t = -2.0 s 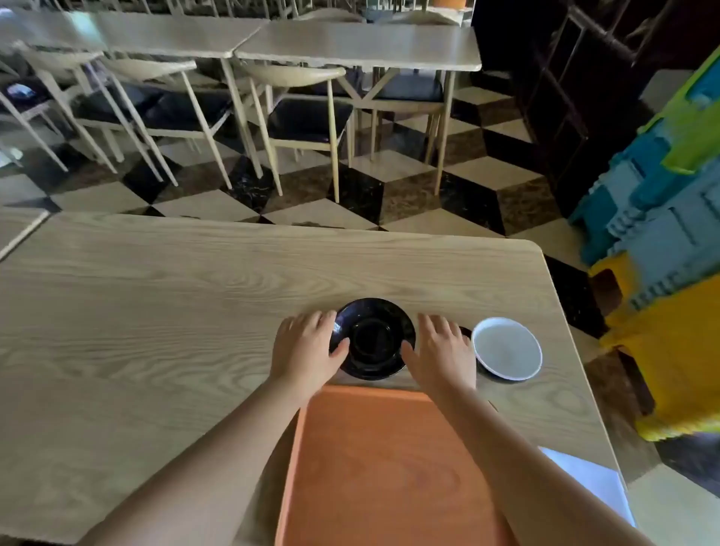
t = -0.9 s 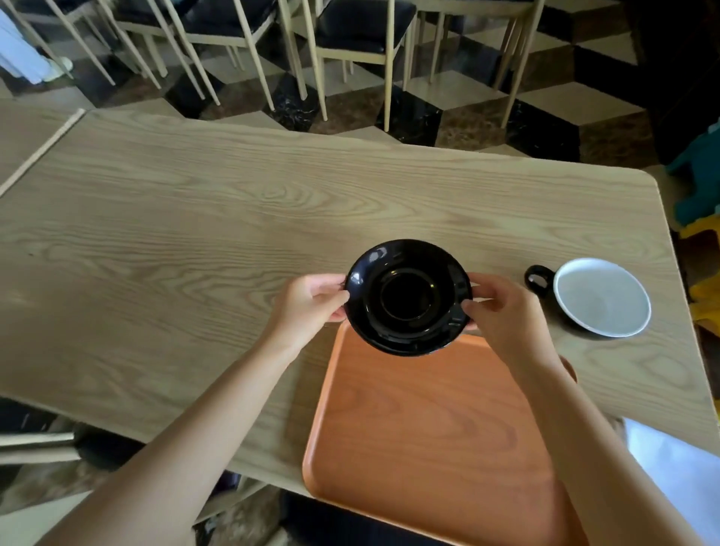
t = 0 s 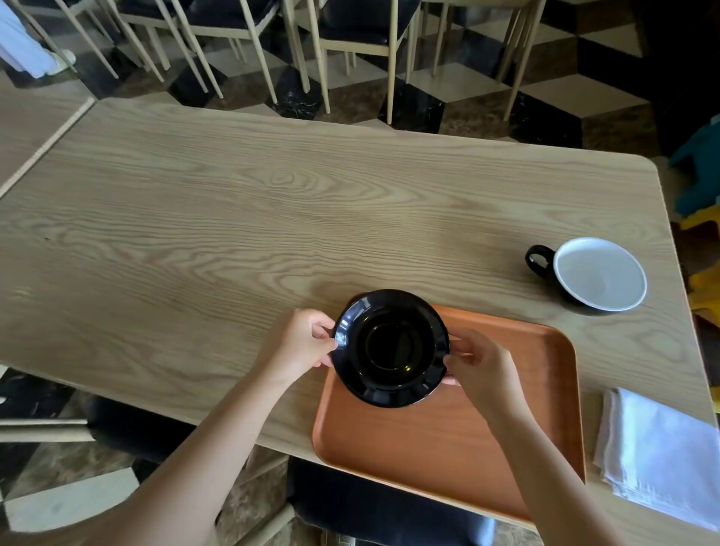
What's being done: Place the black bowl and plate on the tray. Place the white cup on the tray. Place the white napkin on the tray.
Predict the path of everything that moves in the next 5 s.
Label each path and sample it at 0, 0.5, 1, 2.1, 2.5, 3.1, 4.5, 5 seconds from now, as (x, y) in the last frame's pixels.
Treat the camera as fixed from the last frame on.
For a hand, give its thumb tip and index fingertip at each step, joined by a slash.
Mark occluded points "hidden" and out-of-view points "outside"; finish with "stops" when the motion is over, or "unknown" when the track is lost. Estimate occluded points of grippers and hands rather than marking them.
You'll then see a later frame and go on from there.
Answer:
black and white cup: (599, 275) (599, 275) (599, 275) (562, 337) (543, 352) (555, 346) stops
folded white napkin: (663, 457) (663, 457) (663, 457) (663, 457) (663, 457) (663, 457) (684, 492) (540, 461)
left hand: (331, 343)/(337, 329) (344, 320)/(346, 320) (548, 308)/(562, 251) (536, 364)/(516, 331) (522, 378)/(504, 346) (540, 384)/(529, 334) (612, 481)/(609, 431) (492, 479)/(504, 423)
right hand: (452, 363)/(436, 331) (463, 349)/(455, 324) (592, 317)/(623, 269) (566, 403)/(595, 348) (557, 422)/(572, 362) (580, 401)/(592, 356) outside (575, 485)/(569, 427)

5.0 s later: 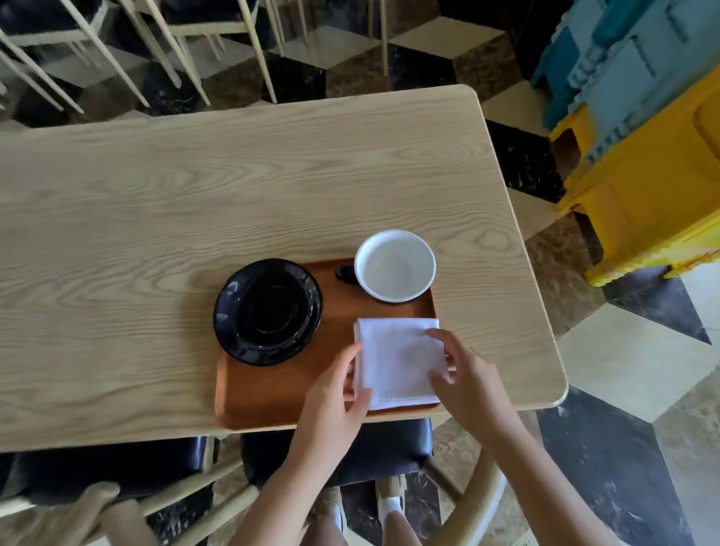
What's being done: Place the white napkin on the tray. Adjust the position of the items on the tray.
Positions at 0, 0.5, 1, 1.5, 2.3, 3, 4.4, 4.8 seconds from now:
black saucer: (268, 311) (268, 311) (268, 311) (271, 309) (275, 332) (269, 336) stops
black and white cup: (395, 266) (395, 266) (395, 266) (395, 266) (395, 266) (395, 266) (370, 282) (371, 283)
left hand: (370, 389)/(367, 341) (366, 395)/(374, 358) (375, 408)/(375, 360) (265, 383)/(261, 358) (247, 426)/(248, 381) (342, 277)/(329, 240) (329, 286)/(329, 260) (391, 392)/(402, 355)
right hand: (432, 370)/(420, 327) (415, 374)/(418, 339) (413, 379)/(415, 347) (306, 378)/(300, 338) (306, 410)/(302, 371) (393, 279)/(407, 251) (413, 286)/(393, 249) (420, 371)/(419, 338)

